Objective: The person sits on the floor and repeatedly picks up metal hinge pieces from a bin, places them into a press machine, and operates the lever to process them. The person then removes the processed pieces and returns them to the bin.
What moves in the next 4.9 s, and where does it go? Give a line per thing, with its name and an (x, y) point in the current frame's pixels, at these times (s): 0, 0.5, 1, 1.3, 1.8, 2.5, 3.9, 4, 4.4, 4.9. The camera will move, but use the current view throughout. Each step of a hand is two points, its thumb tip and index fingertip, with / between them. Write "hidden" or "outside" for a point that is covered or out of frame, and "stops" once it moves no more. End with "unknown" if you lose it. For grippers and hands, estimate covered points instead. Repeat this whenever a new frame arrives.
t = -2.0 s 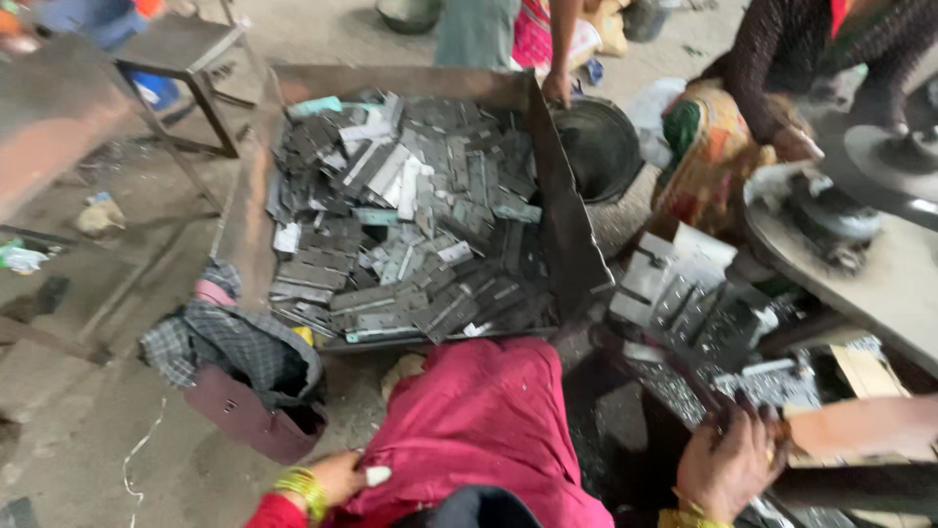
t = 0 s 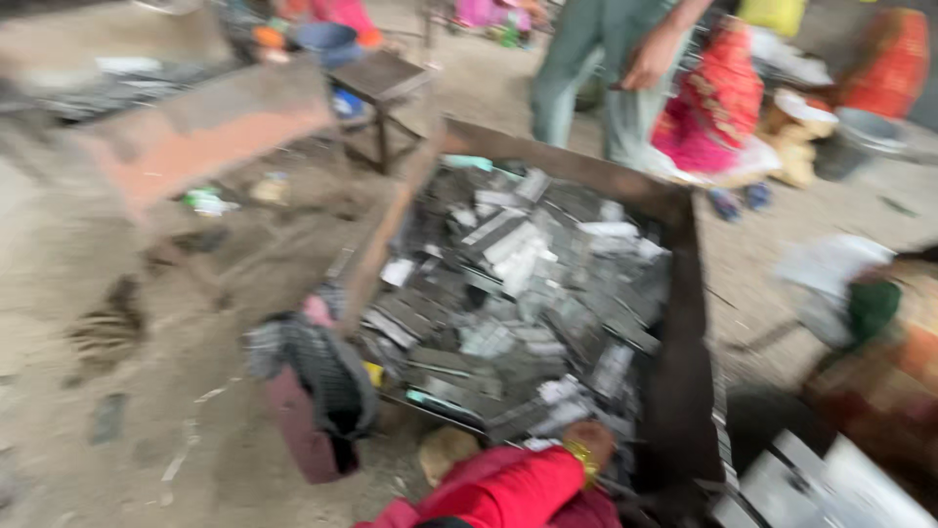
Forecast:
steel butt hinge: hidden hidden (538, 409) (586, 526) outside outside outside outside outside (868, 511)
left hand: (592, 438)/(587, 425) (558, 412)/(543, 402) (539, 424)/(534, 402) (556, 494)/(579, 481) outside outside outside outside outside (781, 517)/outside

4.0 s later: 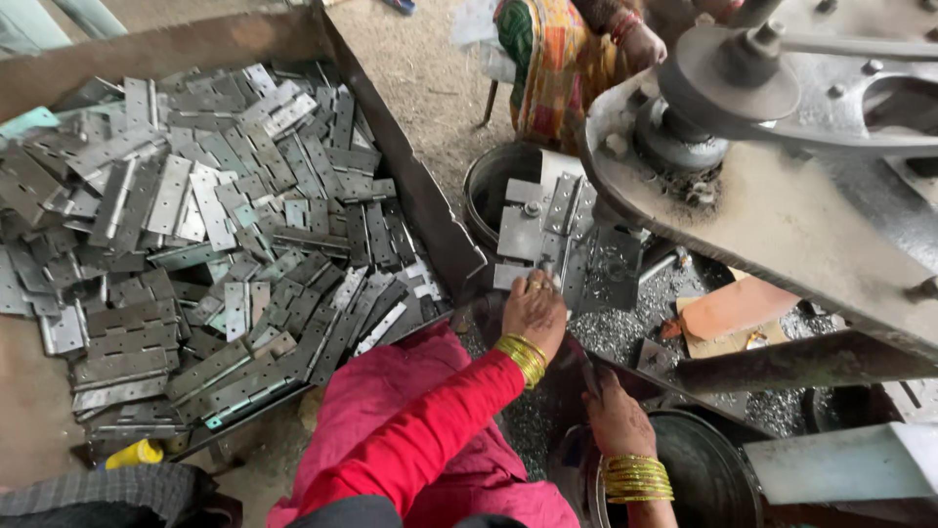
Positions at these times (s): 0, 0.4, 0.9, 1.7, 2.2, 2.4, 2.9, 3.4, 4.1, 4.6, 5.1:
steel butt hinge: (566, 220) (565, 213) (569, 190) (571, 205) (565, 271) (581, 308) (564, 289) (559, 257) (563, 234) (567, 208) (566, 266)
metal press lever handle: (588, 374) (589, 381) (585, 379) (581, 391) (594, 364) (597, 367) (597, 375) (573, 396) (593, 375) (584, 388) (590, 365)
left hand: (553, 308)/(550, 296) (541, 286)/(534, 283) (534, 236)/(544, 238) (555, 241)/(554, 240) (561, 290)/(564, 273) (577, 307)/(588, 288) (544, 264)/(554, 270) (539, 261)/(545, 250) (536, 231)/(549, 231) (537, 214)/(545, 216) (546, 285)/(545, 273)
right hand: (584, 394)/(596, 375) (582, 399)/(599, 403) (578, 401)/(597, 405) (578, 402)/(591, 408) (613, 344)/(638, 331) (622, 339)/(654, 329) (623, 355)/(638, 353) (564, 412)/(581, 410) (578, 403)/(598, 411) (577, 409)/(595, 416) (591, 374)/(617, 372)

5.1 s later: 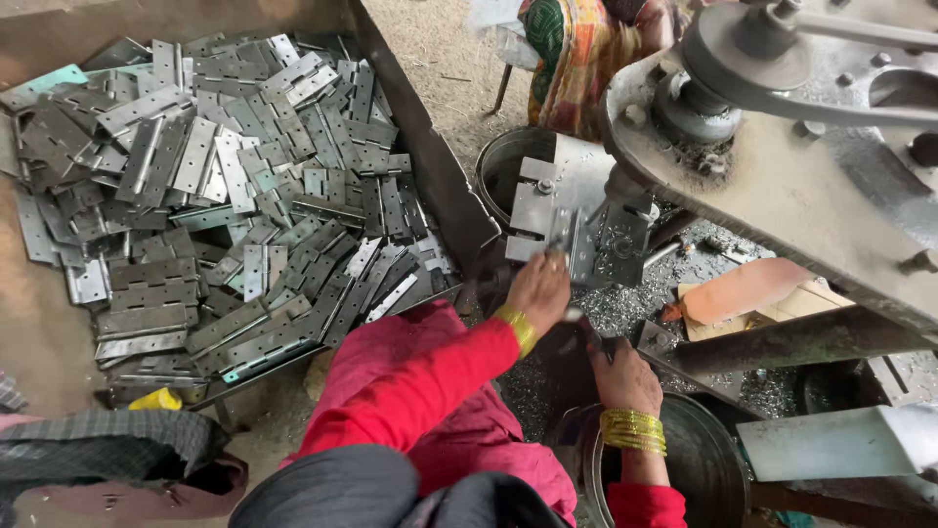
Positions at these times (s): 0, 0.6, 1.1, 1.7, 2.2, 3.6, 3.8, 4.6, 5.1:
steel butt hinge: (575, 243) (562, 100) hidden hidden hidden hidden hidden hidden hidden
steel butt hinge: hidden hidden (373, 258) (418, 314) (578, 235) (575, 221) (572, 220) (574, 221) (578, 207)
metal press lever handle: (594, 340) (603, 344) (598, 345) (622, 331) (602, 315) (579, 371) (591, 360) (587, 364) (591, 355)
left hand: (555, 262)/(555, 249) (534, 89)/(524, 71) (397, 265)/(392, 255) (424, 294)/(411, 282) (559, 272)/(560, 257) (544, 236)/(546, 234) (551, 230)/(558, 232) (566, 225)/(565, 228) (561, 212)/(563, 213)
right hand: (595, 348)/(619, 349) (604, 349)/(620, 344) (593, 352)/(620, 342) (426, 333)/(423, 326) (593, 311)/(625, 298) (582, 379)/(602, 381) (582, 377)/(598, 385) (577, 384)/(590, 384) (576, 380)/(589, 383)

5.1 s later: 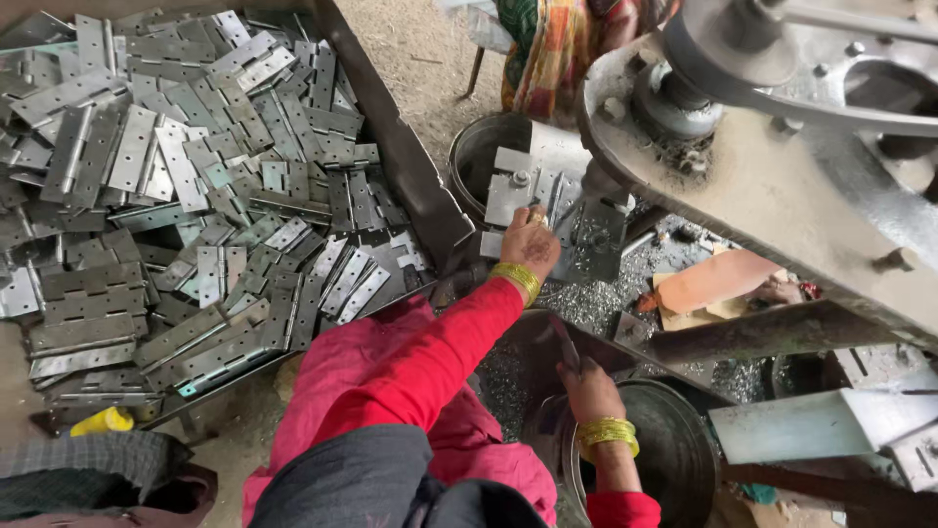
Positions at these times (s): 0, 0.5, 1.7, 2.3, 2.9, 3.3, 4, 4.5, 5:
steel butt hinge: (553, 199) (563, 176) (545, 247) (549, 213) (549, 211) (553, 193) (546, 262) (523, 84) hidden
metal press lever handle: (567, 348) (555, 365) (572, 336) (569, 340) (556, 359) (567, 349) (568, 337) stops
left hand: (536, 204)/(538, 206) (542, 223)/(537, 226) (550, 279)/(544, 264) (544, 266)/(540, 262) (522, 206)/(534, 207) (545, 221)/(544, 223) (537, 271)/(537, 262) (499, 79)/(488, 61) (348, 273)/(332, 251)
right hand: (553, 374)/(565, 376) (555, 377)/(568, 380) (578, 334)/(594, 329) (558, 365)/(575, 374) (554, 370)/(567, 378) (561, 373)/(576, 381) (568, 344)/(592, 343) (574, 346)/(595, 339) (574, 351)/(602, 343)

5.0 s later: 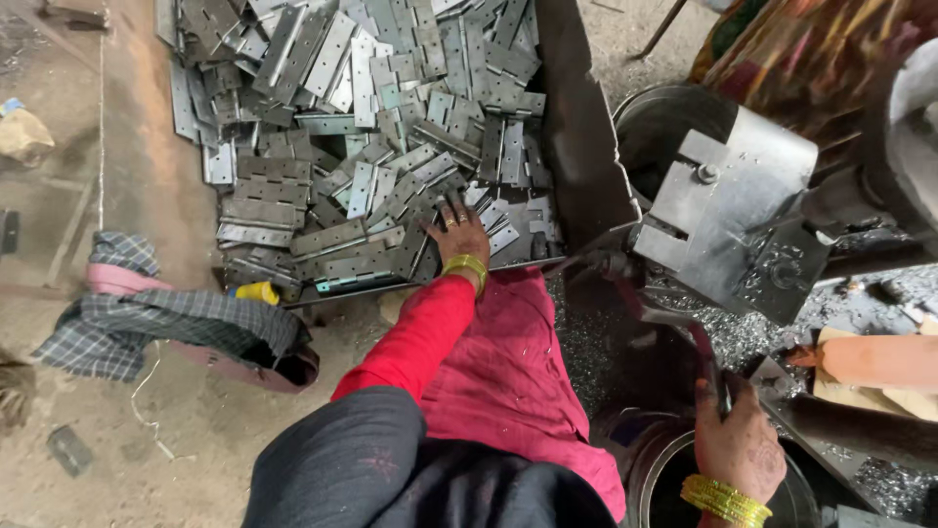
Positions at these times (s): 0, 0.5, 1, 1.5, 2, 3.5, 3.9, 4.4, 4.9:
steel butt hinge: hidden hidden hidden hidden (502, 264) (708, 238) (707, 240) (729, 208) (741, 194)
metal press lever handle: (708, 367) (707, 361) (743, 362) (743, 362) (743, 362) (677, 377) (676, 379) (696, 370) (677, 382)
left hand: (481, 221)/(472, 195) (470, 210)/(475, 193) (420, 224)/(434, 179) (424, 238)/(428, 211) (504, 256)/(498, 240) (687, 287)/(693, 268) (684, 273)/(689, 263) (696, 222)/(690, 217) (707, 214)/(708, 205)
right hand: (703, 380)/(739, 382) (700, 377)/(739, 383) (533, 324)/(539, 301) (489, 308)/(489, 295) (551, 298)/(566, 272) (666, 392)/(683, 403) (664, 392)/(677, 403) (673, 392)/(690, 402) (669, 398)/(681, 407)

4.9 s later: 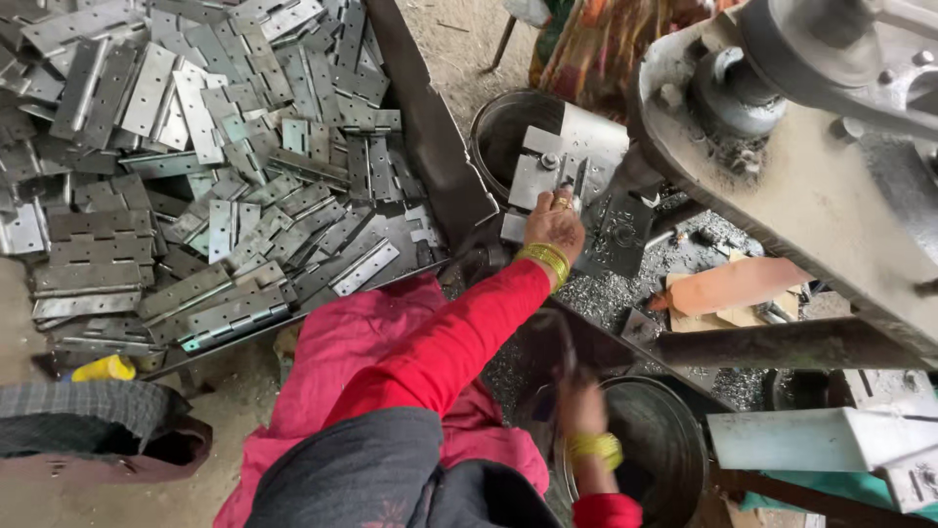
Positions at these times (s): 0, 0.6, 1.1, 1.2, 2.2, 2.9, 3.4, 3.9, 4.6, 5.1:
steel butt hinge: (579, 179) (588, 165) (582, 175) (566, 222) (568, 219) (574, 185) (584, 165) (586, 165) (567, 158) hidden
metal press lever handle: (567, 352) (572, 342) (585, 338) (586, 332) (569, 345) (583, 328) (565, 351) (563, 349) (593, 328) (593, 328)
left hand: (557, 200)/(557, 192) (569, 195)/(567, 194) (560, 215)/(555, 207) (559, 246)/(558, 225) (564, 252)/(558, 243) (545, 189)/(554, 189) (574, 211)/(566, 211) (573, 214)/(566, 212) (557, 130)/(550, 120) (405, 176)/(387, 165)
right hand: (565, 368)/(577, 373) (566, 364)/(578, 374) (584, 340)/(611, 335) (600, 321)/(639, 307) (562, 354)/(583, 354) (564, 363)/(580, 369) (566, 366)/(579, 376) (554, 365)/(563, 375) (640, 306)/(672, 299) (642, 317)/(668, 300)

